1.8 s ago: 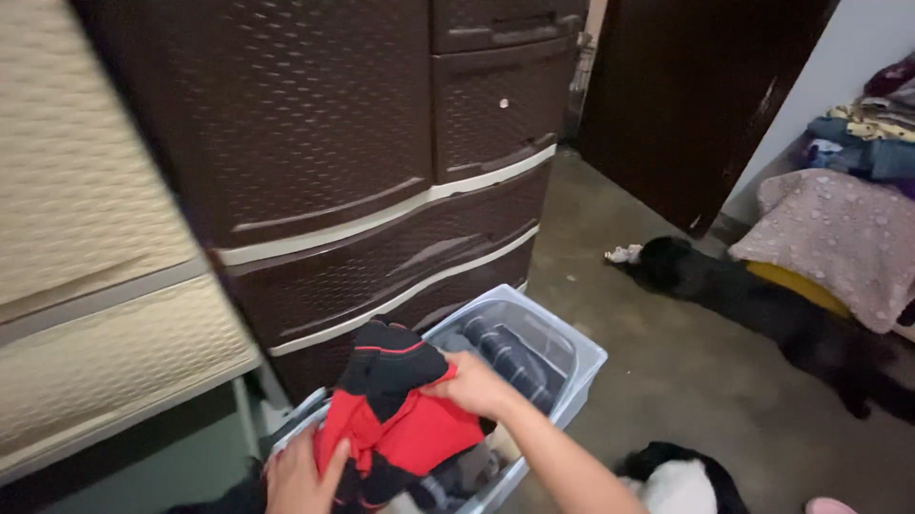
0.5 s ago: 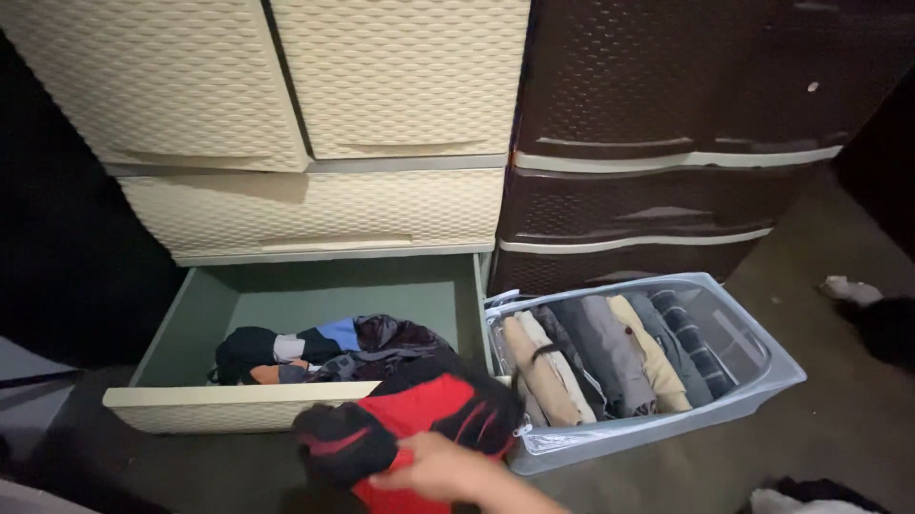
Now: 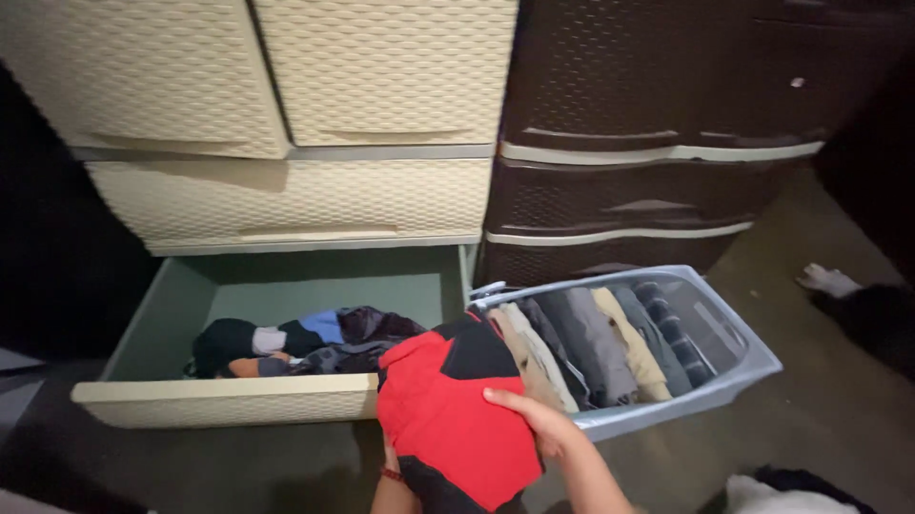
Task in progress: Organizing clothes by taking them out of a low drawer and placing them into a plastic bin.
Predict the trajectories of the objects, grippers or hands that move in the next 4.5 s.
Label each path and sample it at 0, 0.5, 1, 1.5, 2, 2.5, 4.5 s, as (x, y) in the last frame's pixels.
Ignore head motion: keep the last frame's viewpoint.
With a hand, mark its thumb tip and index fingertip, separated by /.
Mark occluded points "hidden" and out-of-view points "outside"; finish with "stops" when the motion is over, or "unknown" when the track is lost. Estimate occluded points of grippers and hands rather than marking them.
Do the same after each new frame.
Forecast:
red and black garment: (455, 417) (558, 369) (714, 299) (678, 330) (683, 326) (716, 341) (716, 341)
navy, blue and white garment: (272, 340) (272, 340) hidden hidden hidden hidden (285, 357)
left hand: (419, 388)/(425, 362) (483, 336)/(500, 341) (579, 374)/(572, 343) (567, 379)/(554, 352) (562, 386)/(544, 362) (569, 384)/(556, 358) (276, 361)/(262, 344)
right hand: (492, 393)/(482, 394) (611, 355)/(595, 342) (718, 303)/(727, 279) (666, 329)/(663, 318) (667, 310)/(682, 322) (747, 335)/(770, 331) (425, 424)/(417, 405)

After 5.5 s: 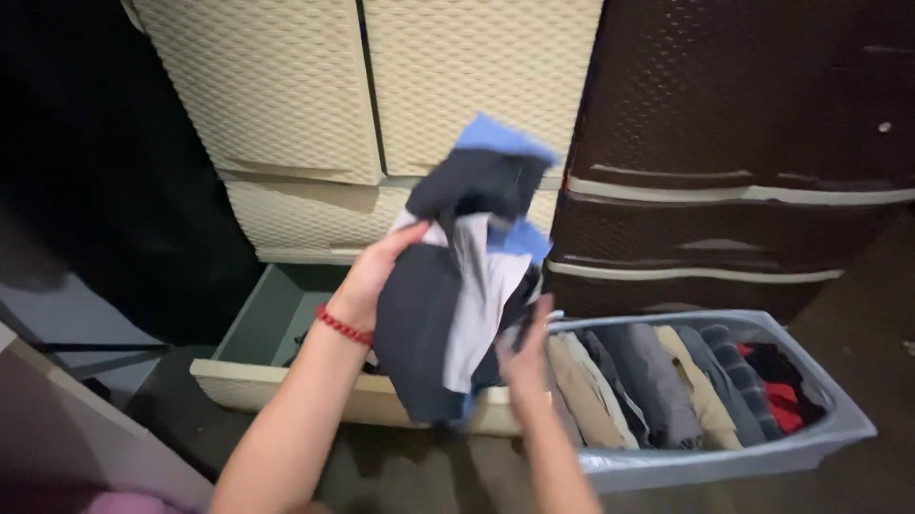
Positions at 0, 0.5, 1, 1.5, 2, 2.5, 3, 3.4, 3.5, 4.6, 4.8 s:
navy, blue and white garment: (465, 278) (449, 406) (490, 400) (488, 407) (490, 414) (479, 403) (461, 369) (521, 243) (528, 234) (514, 393) (515, 438)
left hand: (419, 233)/(443, 242) (388, 287)/(416, 292) (341, 357)/(369, 363) (348, 426)/(396, 396) (371, 407)/(368, 391) (351, 388)/(348, 388) (328, 381)/(323, 341) (437, 297)/(439, 229) (474, 296)/(475, 235) (450, 409)/(459, 399) (457, 459)/(465, 452)
right hand: (488, 334)/(552, 293) (572, 400)/(564, 402) (600, 386)/(617, 359) (507, 477)/(484, 435) (521, 453)/(522, 446) (513, 402)/(519, 383) (425, 365)/(415, 333) (539, 180)/(509, 200) (553, 155)/(518, 175) (594, 446)/(586, 438) (559, 476)/(538, 489)

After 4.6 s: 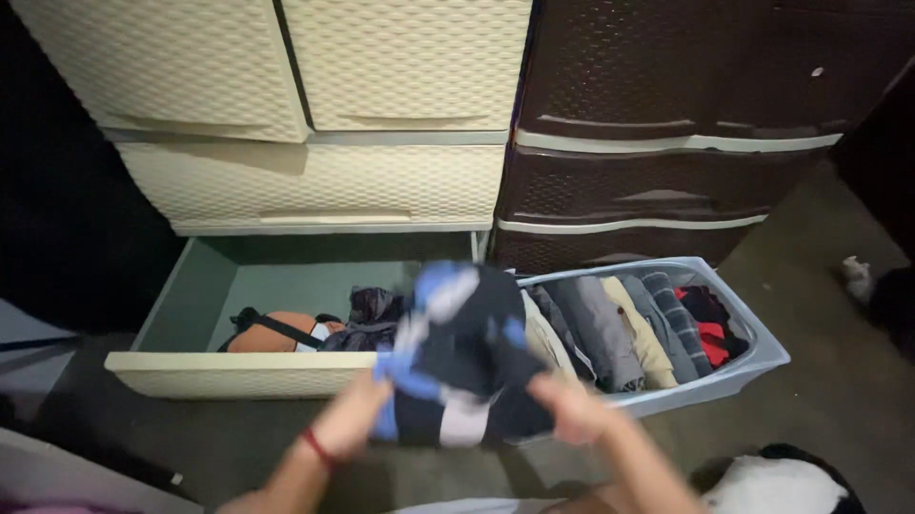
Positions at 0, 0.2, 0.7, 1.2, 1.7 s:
navy, blue and white garment: (460, 360) (465, 401) (463, 387) (460, 385) (461, 395)
left hand: (395, 383)/(404, 371) (407, 428)/(416, 419) (409, 392)/(383, 369) (431, 429)/(441, 413) (436, 465)/(444, 452)
right hand: (539, 403)/(532, 395) (507, 433)/(488, 447) (511, 391)/(513, 387) (501, 401)/(508, 386) (518, 468)/(506, 405)

